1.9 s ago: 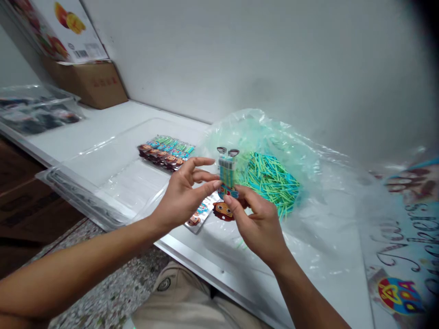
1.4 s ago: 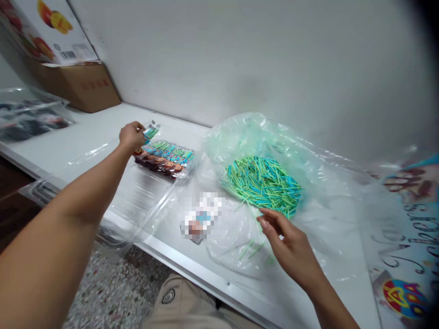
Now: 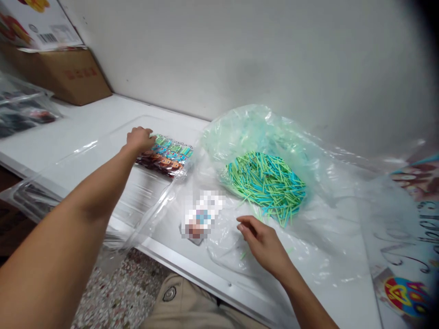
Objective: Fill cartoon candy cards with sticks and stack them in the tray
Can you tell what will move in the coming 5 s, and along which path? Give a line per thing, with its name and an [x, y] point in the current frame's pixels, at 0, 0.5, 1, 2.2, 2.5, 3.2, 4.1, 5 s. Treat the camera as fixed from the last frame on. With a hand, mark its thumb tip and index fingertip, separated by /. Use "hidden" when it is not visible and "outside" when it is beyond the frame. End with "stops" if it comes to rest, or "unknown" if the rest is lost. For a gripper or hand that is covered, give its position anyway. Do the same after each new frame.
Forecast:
cartoon candy card: [149, 149] [142, 161] hidden hidden hidden hidden hidden hidden
cartoon candy card: hidden [208, 213] [242, 244] [223, 265] [220, 265] [220, 262] [241, 226] [269, 225]
bunch of green and blue sticks: hidden hidden hidden hidden hidden [267, 209] [281, 222] [291, 231]
left hand: [157, 137]/[153, 133] [198, 210]/[208, 198] [258, 239]/[254, 239] [246, 284]/[246, 280] [239, 288]/[241, 287] [241, 292]/[243, 292] [262, 224]/[255, 231] [274, 206]/[274, 207]
right hand: [241, 223]/[236, 222] [223, 199]/[224, 204] [279, 227]/[271, 230] [294, 250]/[286, 246] [262, 253]/[254, 249] [276, 207]/[271, 204] [282, 224]/[279, 224] [287, 228]/[273, 226]

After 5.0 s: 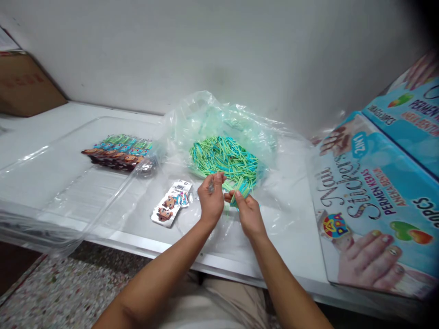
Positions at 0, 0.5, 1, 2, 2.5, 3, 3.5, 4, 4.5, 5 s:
cartoon candy card: [219, 191] [209, 184] [213, 210] [215, 205] [217, 208] [215, 207] [218, 210] [221, 206] [224, 209] [218, 196]
bunch of green and blue sticks: [241, 194] [245, 200] [245, 208] [240, 216] [238, 220] [237, 223] [236, 225] [235, 213] [237, 211] [235, 209]
left hand: [219, 173]/[224, 176] [229, 175]/[228, 182] [233, 201]/[228, 207] [238, 212]/[236, 212] [233, 216]/[239, 214] [232, 214]/[233, 217] [236, 218]/[234, 220] [236, 212]/[231, 204] [234, 208]/[234, 215] [228, 194]/[223, 184]
right hand: [235, 191]/[228, 194] [239, 201]/[234, 208] [238, 209]/[236, 222] [231, 219]/[230, 234] [231, 222]/[230, 238] [229, 226]/[228, 240] [227, 227]/[223, 238] [228, 219]/[229, 234] [232, 213]/[231, 220] [235, 216]/[236, 230]

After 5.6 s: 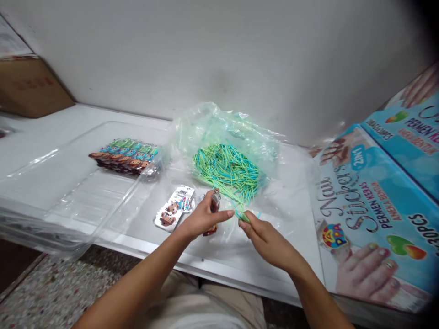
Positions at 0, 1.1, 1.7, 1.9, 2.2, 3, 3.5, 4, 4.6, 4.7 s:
cartoon candy card: [214, 211] [216, 212] [212, 221] [211, 219] [213, 213] [215, 218] [211, 219] [219, 221] [209, 228] [208, 229]
bunch of green and blue sticks: [242, 216] [234, 210] [231, 212] [232, 210] [233, 210] [233, 208] [230, 218] [226, 219] [218, 206] [218, 206]
left hand: [234, 210]/[226, 195] [224, 213]/[224, 213] [225, 219]/[225, 223] [223, 217]/[221, 219] [223, 215]/[221, 215] [226, 224]/[222, 229] [219, 218]/[220, 222] [219, 222]/[218, 230] [225, 218]/[222, 221] [226, 219]/[221, 222]
right hand: [239, 222]/[244, 230] [234, 216]/[243, 224] [231, 218]/[240, 225] [232, 216]/[241, 226] [231, 217]/[240, 226] [231, 215]/[234, 224] [230, 226]/[228, 230] [228, 227]/[225, 209] [223, 204]/[227, 214] [224, 206]/[223, 210]

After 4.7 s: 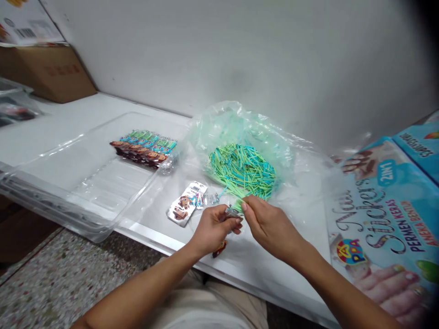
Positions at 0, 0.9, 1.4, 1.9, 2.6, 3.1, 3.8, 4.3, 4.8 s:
cartoon candy card: [226, 228] [234, 220] [226, 217] [216, 214] [218, 200] [167, 147] [166, 155] stops
cartoon candy card: hidden hidden hidden hidden hidden [195, 201] [195, 201] [199, 197] [210, 222]
bunch of green and blue sticks: [237, 207] [243, 219] [230, 214] [215, 209] [218, 196] [169, 142] hidden hidden hidden
left hand: [246, 220]/[239, 222] [230, 221]/[232, 223] [243, 225]/[245, 225] [224, 193]/[230, 194] [218, 188]/[214, 191] [174, 140]/[168, 136] [175, 149]/[180, 144] [189, 133]/[192, 128] [215, 223]/[213, 227]
right hand: [244, 208]/[241, 211] [242, 230]/[247, 217] [225, 221]/[222, 191] [219, 216]/[214, 226] [230, 204]/[225, 198] [251, 208]/[246, 205] [244, 218]/[240, 215] [208, 203]/[206, 195] [227, 209]/[227, 203]

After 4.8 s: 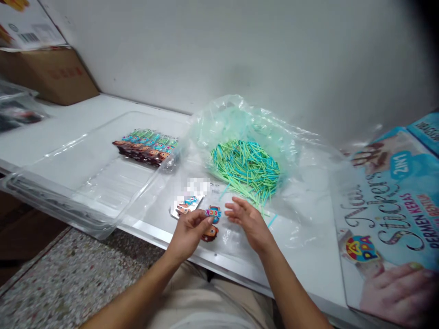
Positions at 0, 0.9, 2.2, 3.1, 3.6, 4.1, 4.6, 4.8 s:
cartoon candy card: [212, 218] [220, 241] [219, 241] [220, 242] [236, 207] [231, 214] [225, 226] [227, 228]
bunch of green and blue sticks: hidden hidden [241, 190] [244, 197] [233, 220] [247, 225] [251, 227] [253, 229]
left hand: [217, 219]/[215, 223] [235, 226]/[229, 230] [235, 226]/[226, 231] [235, 227]/[228, 232] [236, 187]/[233, 189] [226, 198]/[225, 194] [247, 224]/[246, 228] [243, 224]/[241, 230]
right hand: [229, 205]/[229, 199] [262, 204]/[260, 206] [241, 188]/[240, 187] [244, 196]/[244, 195] [237, 218]/[235, 220] [249, 209]/[240, 214] [243, 228]/[239, 244] [245, 228]/[240, 244]

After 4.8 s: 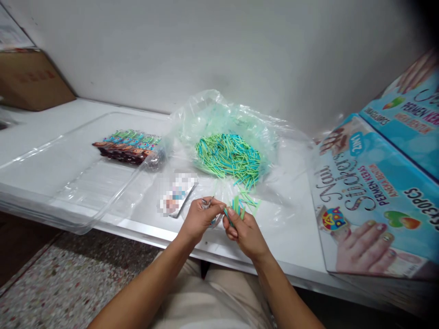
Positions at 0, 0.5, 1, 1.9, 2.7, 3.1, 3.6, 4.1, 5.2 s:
cartoon candy card: [209, 207] [212, 202] [214, 203] [215, 201] [206, 204] [214, 200] [224, 212] [223, 205] [206, 211]
bunch of green and blue sticks: [237, 209] [237, 214] [235, 216] [232, 221] [237, 210] [227, 219] [251, 200] [246, 208] [237, 216]
left hand: [227, 205]/[225, 212] [233, 208]/[228, 210] [236, 205]/[231, 207] [236, 208]/[231, 210] [228, 199]/[221, 197] [227, 194]/[227, 197] [237, 212]/[236, 215] [233, 211]/[229, 214] [228, 221]/[230, 222]
right hand: [229, 209]/[226, 226] [229, 214]/[228, 232] [228, 216]/[226, 230] [227, 218]/[220, 231] [235, 211]/[233, 224] [225, 223]/[227, 227] [231, 201]/[232, 208] [236, 214]/[228, 195] [230, 233]/[214, 189]

